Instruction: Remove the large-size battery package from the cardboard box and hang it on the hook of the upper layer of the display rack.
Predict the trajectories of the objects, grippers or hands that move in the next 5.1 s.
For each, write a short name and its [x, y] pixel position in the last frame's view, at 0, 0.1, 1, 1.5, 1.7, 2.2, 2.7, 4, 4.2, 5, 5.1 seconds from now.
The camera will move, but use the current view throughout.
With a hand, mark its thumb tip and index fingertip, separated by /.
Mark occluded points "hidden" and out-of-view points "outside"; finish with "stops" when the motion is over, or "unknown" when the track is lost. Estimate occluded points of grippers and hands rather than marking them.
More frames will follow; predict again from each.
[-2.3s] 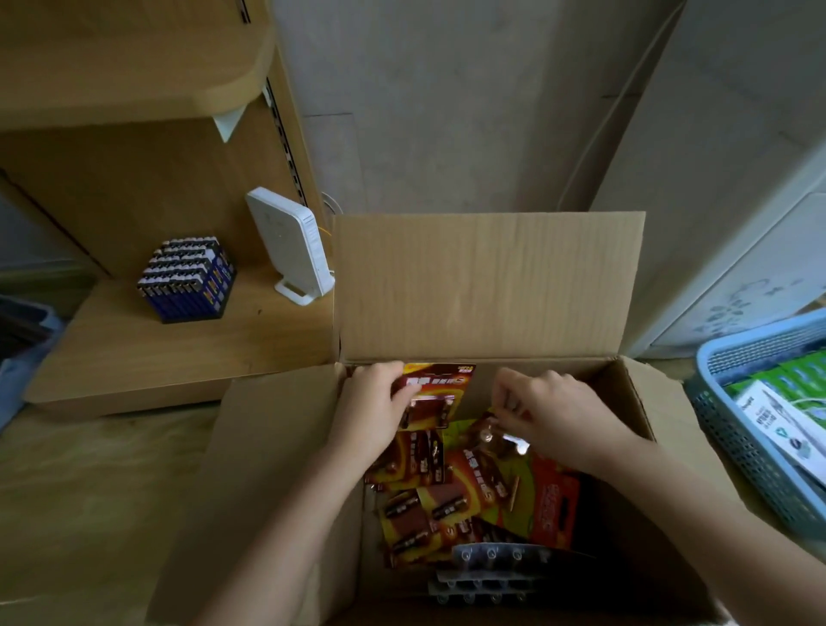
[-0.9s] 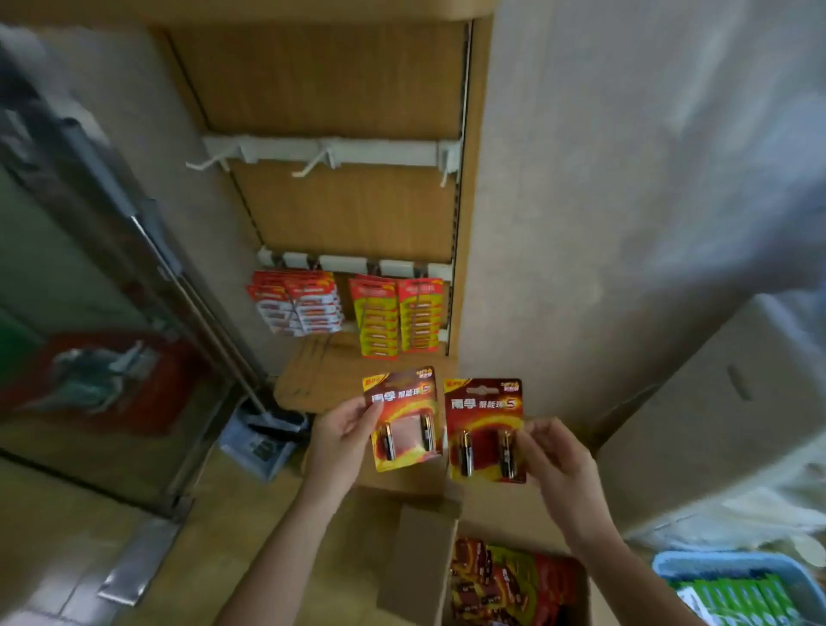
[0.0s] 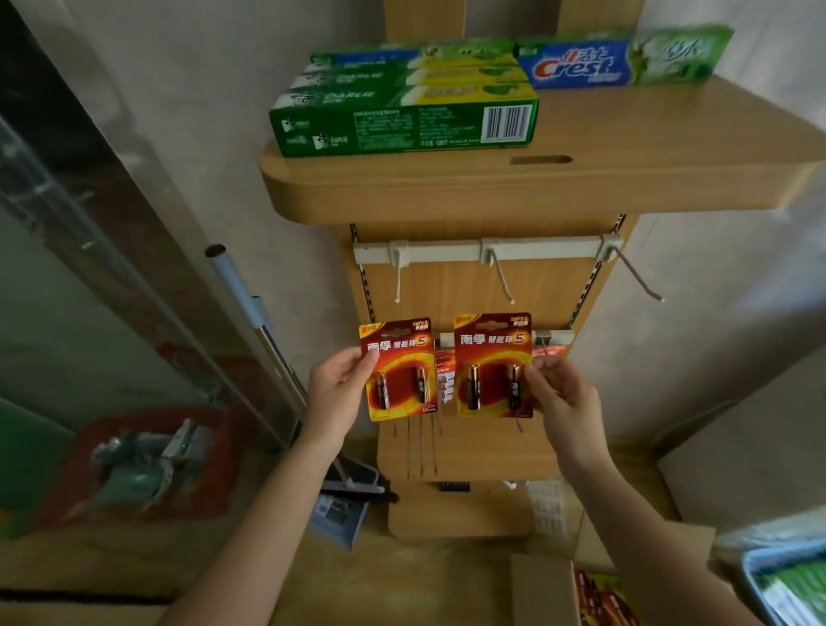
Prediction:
red two-battery blister pack: [399, 369] [396, 360] [399, 334] [402, 322] [402, 315] [407, 295] [403, 273] hidden hidden hidden hidden
red two-battery blister pack: [493, 365] [494, 359] [497, 341] [507, 339] [510, 334] [499, 304] [490, 274] stops
left hand: [377, 349]/[381, 353] [374, 338]/[378, 343] [375, 310]/[380, 312] [381, 301]/[386, 303] [384, 296]/[388, 296] [389, 279]/[396, 279] [389, 279]/[390, 283] outside [625, 616]/[627, 615] [583, 607]/[580, 567] [582, 611]/[578, 567]
right hand: [528, 363]/[523, 370] [527, 356]/[525, 362] [530, 335]/[527, 341] [539, 339]/[537, 344] [540, 333]/[538, 337] [522, 308]/[519, 311] [525, 293]/[528, 283] outside outside [622, 624]/[626, 614] [625, 622]/[624, 615]

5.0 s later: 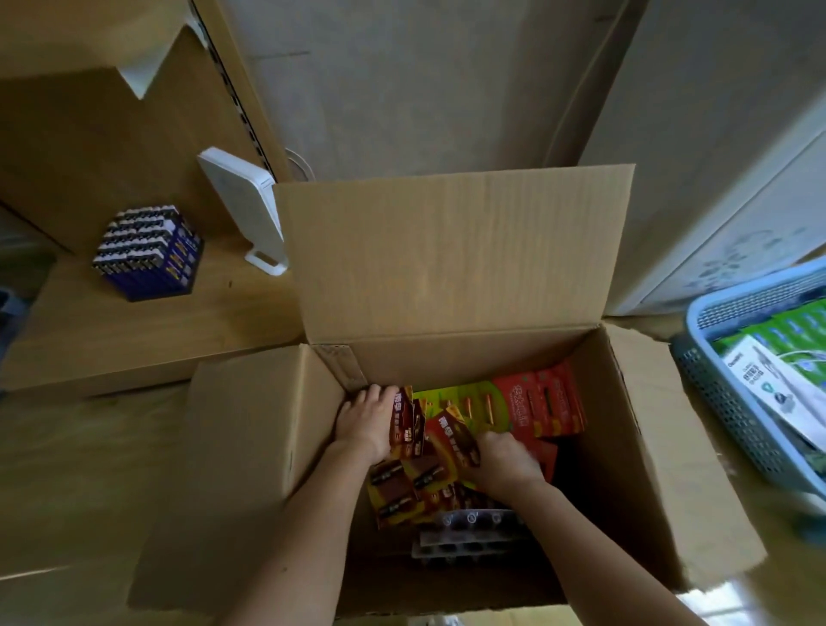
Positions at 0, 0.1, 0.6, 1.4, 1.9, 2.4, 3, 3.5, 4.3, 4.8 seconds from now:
red two-battery blister pack: [398, 421] [397, 425] [398, 457] [256, 304] hidden hidden hidden hidden hidden hidden
red two-battery blister pack: [450, 448] [451, 447] [465, 441] [483, 222] hidden hidden hidden hidden hidden hidden
left hand: [394, 449]/[395, 384] [391, 455]/[393, 384] [384, 430]/[385, 412] [159, 283]/[134, 282] unknown
right hand: [458, 462]/[471, 444] [462, 458]/[469, 447] [486, 417]/[493, 421] [616, 58]/[599, 119] unknown

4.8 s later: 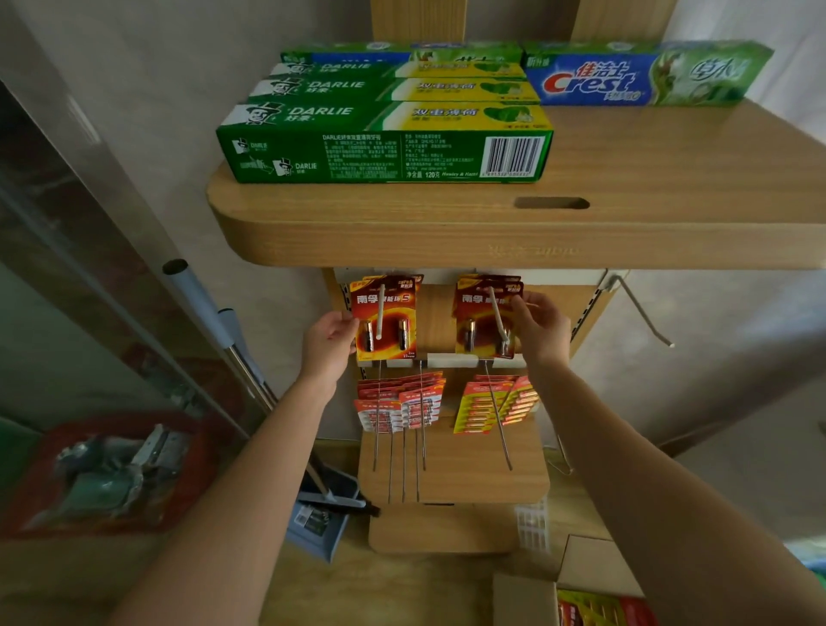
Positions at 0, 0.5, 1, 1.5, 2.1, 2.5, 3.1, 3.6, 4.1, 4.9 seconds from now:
red two-battery blister pack: [385, 320] [384, 303] stops
red two-battery blister pack: hidden hidden hidden hidden outside [570, 621] outside [574, 616] [577, 612] [601, 611]
left hand: [356, 318]/[359, 320] [367, 377]/[368, 371] [543, 567]/[546, 577] outside [588, 625]/[590, 620] [564, 625]/[565, 594] [558, 610]/[558, 595] [567, 609]/[561, 604] [575, 605]/[566, 600] [596, 605]/[594, 604]
right hand: [514, 296]/[512, 297] [527, 384]/[527, 374] [656, 604]/[644, 587] outside outside outside outside outside outside outside

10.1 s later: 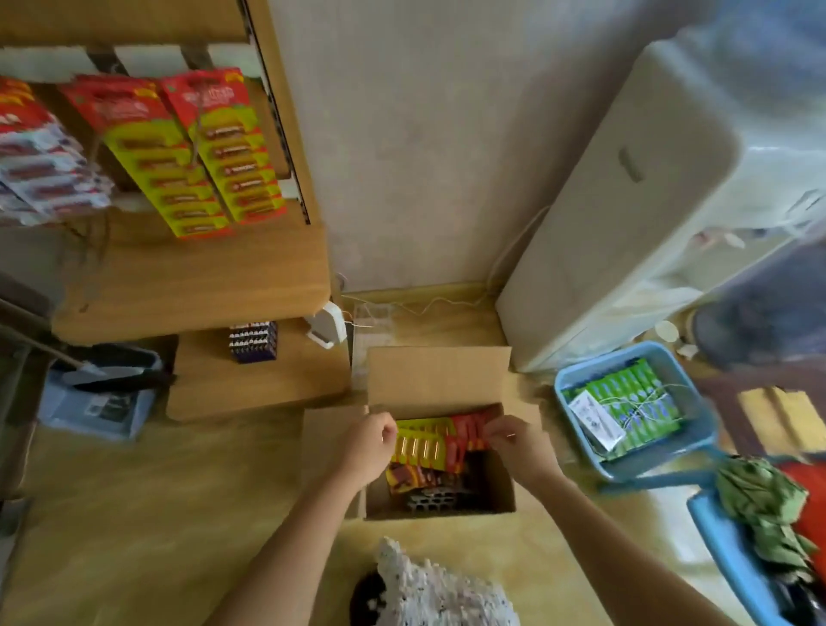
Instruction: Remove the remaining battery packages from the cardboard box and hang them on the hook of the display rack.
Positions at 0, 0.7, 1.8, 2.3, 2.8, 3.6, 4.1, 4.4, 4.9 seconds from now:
long yellow and red battery card: [426, 450] [428, 450] [423, 416] [417, 410] [415, 392] outside outside outside outside
long yellow and red battery card: [436, 427] [436, 427] [436, 427] [422, 438] [477, 408] outside outside outside outside
left hand: [395, 431]/[401, 435] [419, 452]/[428, 419] [410, 415]/[398, 428] [404, 411]/[400, 423] [403, 398]/[385, 421] outside outside outside outside
right hand: [496, 434]/[481, 432] [467, 438]/[462, 430] [471, 453]/[467, 446] [444, 439]/[451, 434] [489, 384]/[491, 386] [42, 52]/[49, 47] outside outside outside

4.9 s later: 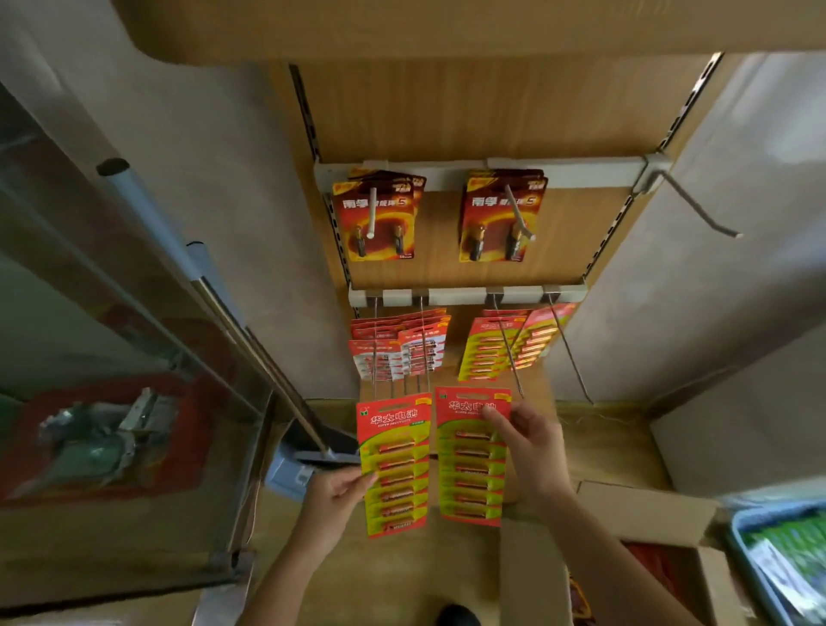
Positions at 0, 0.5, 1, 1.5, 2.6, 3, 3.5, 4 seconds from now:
long yellow and red battery card: [395, 465] [511, 458] [508, 456] [493, 406] [470, 350] [470, 350] hidden hidden
long yellow and red battery card: [472, 456] [580, 464] [583, 459] [561, 405] [521, 339] [521, 339] hidden hidden
left hand: [376, 474]/[387, 476] [498, 467]/[510, 474] [502, 465]/[512, 462] [488, 413]/[499, 421] [549, 529]/[550, 529] [627, 599]/[628, 602] [620, 567]/[615, 550] [616, 567]/[610, 542]
right hand: [485, 408]/[483, 407] [600, 423]/[595, 425] [607, 414]/[602, 420] [584, 368]/[580, 371] [652, 549]/[637, 537] outside/[711, 625] [665, 596]/[657, 592] [640, 581]/[635, 580]

